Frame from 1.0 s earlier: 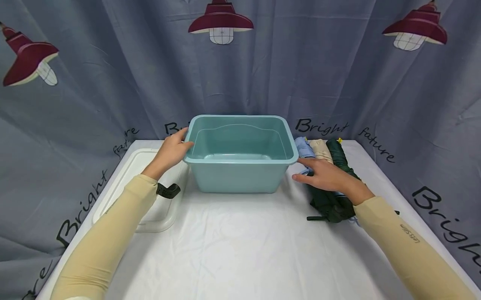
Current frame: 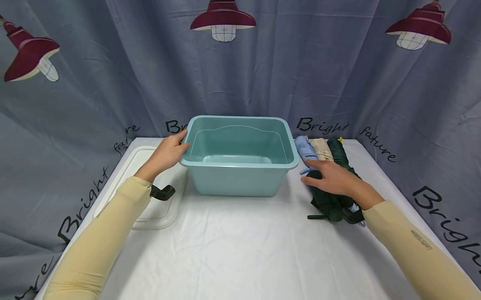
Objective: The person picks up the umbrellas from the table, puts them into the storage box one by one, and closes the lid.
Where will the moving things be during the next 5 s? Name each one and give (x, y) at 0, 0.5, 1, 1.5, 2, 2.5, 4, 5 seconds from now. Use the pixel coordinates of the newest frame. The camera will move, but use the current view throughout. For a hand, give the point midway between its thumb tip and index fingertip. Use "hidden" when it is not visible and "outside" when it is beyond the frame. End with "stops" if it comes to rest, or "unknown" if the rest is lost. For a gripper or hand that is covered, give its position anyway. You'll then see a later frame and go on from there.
dark green folded umbrella: (325, 198) (325, 198) (325, 198) (324, 197) (322, 197) (321, 198) (319, 178) (308, 138)
right hand: (309, 170) (317, 175) (316, 179) (314, 183) (314, 182) (313, 184) (314, 161) (304, 117)

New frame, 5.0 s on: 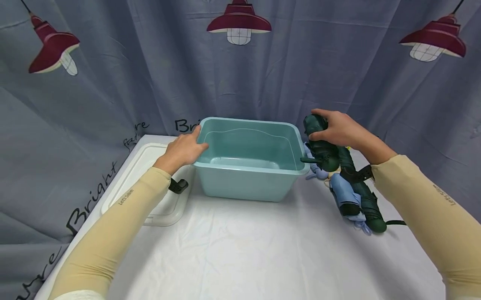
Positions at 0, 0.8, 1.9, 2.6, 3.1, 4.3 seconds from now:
dark green folded umbrella: (321, 143) (279, 134) (231, 148) (223, 153) (222, 156) (220, 159)
right hand: (316, 122) (274, 116) (227, 136) (219, 148) (218, 152) (213, 158)

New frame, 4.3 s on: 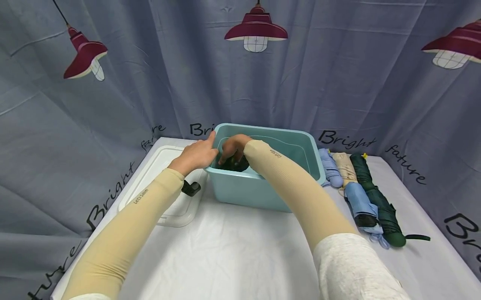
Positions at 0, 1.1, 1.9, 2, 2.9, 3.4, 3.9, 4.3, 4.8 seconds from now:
right hand: (226, 161) (238, 150) (285, 150) (292, 150) (347, 160) (356, 177) (360, 187) (359, 190) (359, 193)

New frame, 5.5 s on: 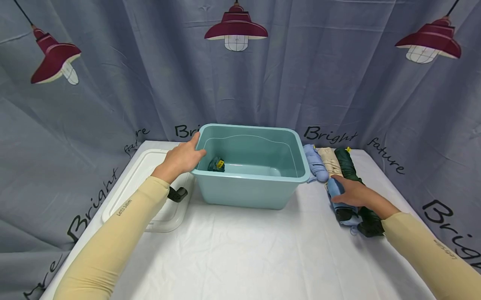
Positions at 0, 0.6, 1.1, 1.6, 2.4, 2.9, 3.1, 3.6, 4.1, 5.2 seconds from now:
light blue folded umbrella with black band: (341, 201) (343, 200) (342, 194) (340, 178) (323, 153) (300, 146) (291, 144) (268, 144) (253, 151) (238, 162)
right hand: (339, 188) (340, 187) (338, 180) (336, 163) (319, 138) (295, 130) (287, 127) (263, 129) (247, 138) (233, 157)

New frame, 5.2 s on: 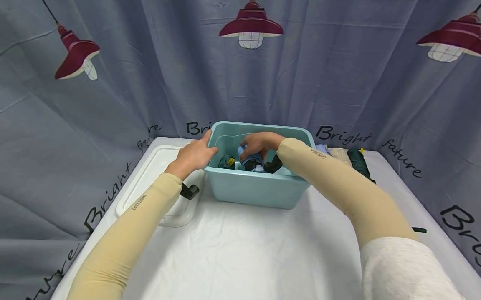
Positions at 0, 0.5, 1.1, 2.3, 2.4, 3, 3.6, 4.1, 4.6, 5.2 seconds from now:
light blue folded umbrella with black band: (250, 160) (247, 163) stops
right hand: (245, 155) (244, 162) (242, 167) (243, 158) (243, 158) (246, 156) (253, 154) (272, 150) (296, 145) (323, 139)

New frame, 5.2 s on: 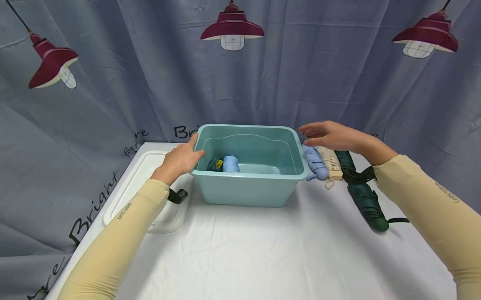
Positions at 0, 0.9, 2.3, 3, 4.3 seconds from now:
right hand: (306, 137) (337, 144) (357, 168) (363, 180) (364, 188)

